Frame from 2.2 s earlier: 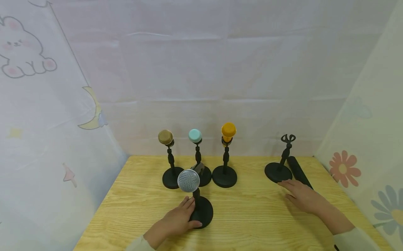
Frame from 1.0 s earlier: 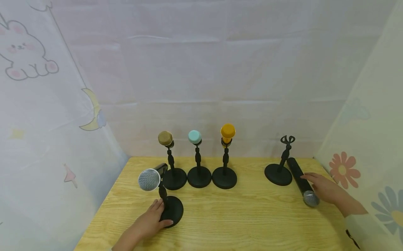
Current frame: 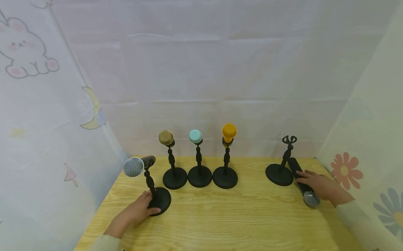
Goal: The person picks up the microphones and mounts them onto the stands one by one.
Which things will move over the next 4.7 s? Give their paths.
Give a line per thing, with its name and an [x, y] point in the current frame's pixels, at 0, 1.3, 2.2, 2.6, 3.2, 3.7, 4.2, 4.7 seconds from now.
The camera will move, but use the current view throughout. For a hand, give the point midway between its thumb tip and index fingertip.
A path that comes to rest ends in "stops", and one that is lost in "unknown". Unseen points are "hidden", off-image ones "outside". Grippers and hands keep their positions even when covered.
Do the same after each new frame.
black microphone with silver mesh head: [137, 165] [133, 152] stops
black round-base microphone stand: [156, 193] [148, 182] stops
black microphone with silver mesh head: [304, 184] [302, 187] [311, 185] [315, 185] [316, 186] [309, 182] [302, 183] [298, 184]
left hand: [161, 201] [155, 188] [153, 192] [187, 192] [236, 198] [248, 192] [251, 190] [257, 189]
right hand: [311, 185] [305, 189] [309, 191] [311, 188] [312, 190] [303, 185] [296, 187] [292, 187]

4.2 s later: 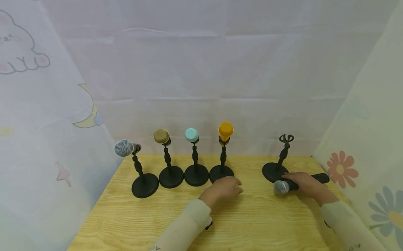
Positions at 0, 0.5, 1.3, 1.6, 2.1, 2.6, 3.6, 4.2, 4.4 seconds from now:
black microphone with silver mesh head: [298, 183] [294, 184] [303, 184] [302, 183] [303, 184] [304, 183] [292, 172] [285, 158] [283, 153]
black round-base microphone stand: [279, 165] [279, 165] [272, 167] [273, 168] [273, 167] [273, 167] [262, 179] [253, 187] [249, 191]
left hand: [247, 189] [254, 188] [272, 179] [273, 177] [274, 176] [274, 175] [265, 186] [256, 194] [252, 199]
right hand: [292, 186] [288, 185] [301, 187] [302, 187] [303, 189] [303, 188] [296, 175] [290, 162] [288, 159]

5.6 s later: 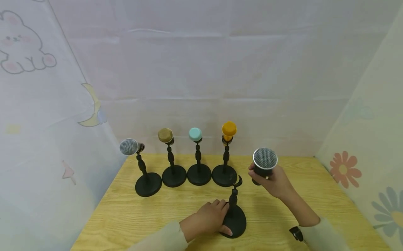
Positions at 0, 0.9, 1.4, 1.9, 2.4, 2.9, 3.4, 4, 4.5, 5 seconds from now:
black microphone with silver mesh head: [263, 165] [242, 168] [240, 177] [237, 174] [235, 175] [234, 175] [236, 175] [234, 177] [232, 175] [239, 176]
right hand: [255, 171] [233, 171] [228, 173] [229, 172] [230, 170] [231, 170] [236, 169] [236, 170] [236, 170] [240, 169]

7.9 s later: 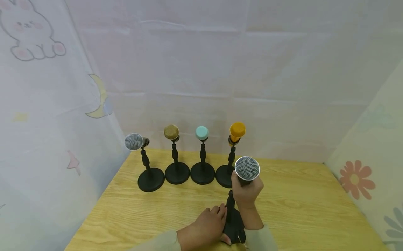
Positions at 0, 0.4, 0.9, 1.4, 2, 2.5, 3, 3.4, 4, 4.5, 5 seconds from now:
black microphone with silver mesh head: [247, 170] [246, 172] [246, 177] [246, 177] [246, 185] [243, 189] [244, 187] stops
right hand: [242, 169] [235, 172] [236, 176] [233, 179] [230, 181] [229, 179] [230, 181] [238, 182] [246, 196] [237, 221] [237, 226]

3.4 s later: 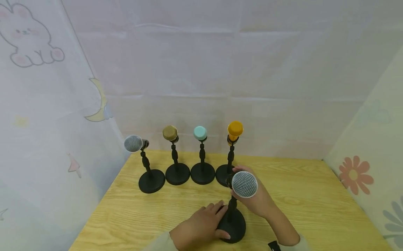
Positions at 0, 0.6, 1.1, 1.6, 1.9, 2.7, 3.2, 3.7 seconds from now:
black microphone with silver mesh head: [242, 183] [242, 184] [242, 184] [242, 184] [245, 183] [261, 172] [269, 165] [276, 157]
black round-base microphone stand: [232, 214] [230, 214] [230, 213] [231, 213] [233, 211] [246, 204] [252, 200] [259, 192]
left hand: [234, 222] [220, 211] [225, 221] [228, 224] [230, 222] [243, 214] [250, 208] [258, 201]
right hand: [237, 181] [246, 194] [238, 220] [237, 224] [239, 223] [251, 215] [258, 209] [263, 199]

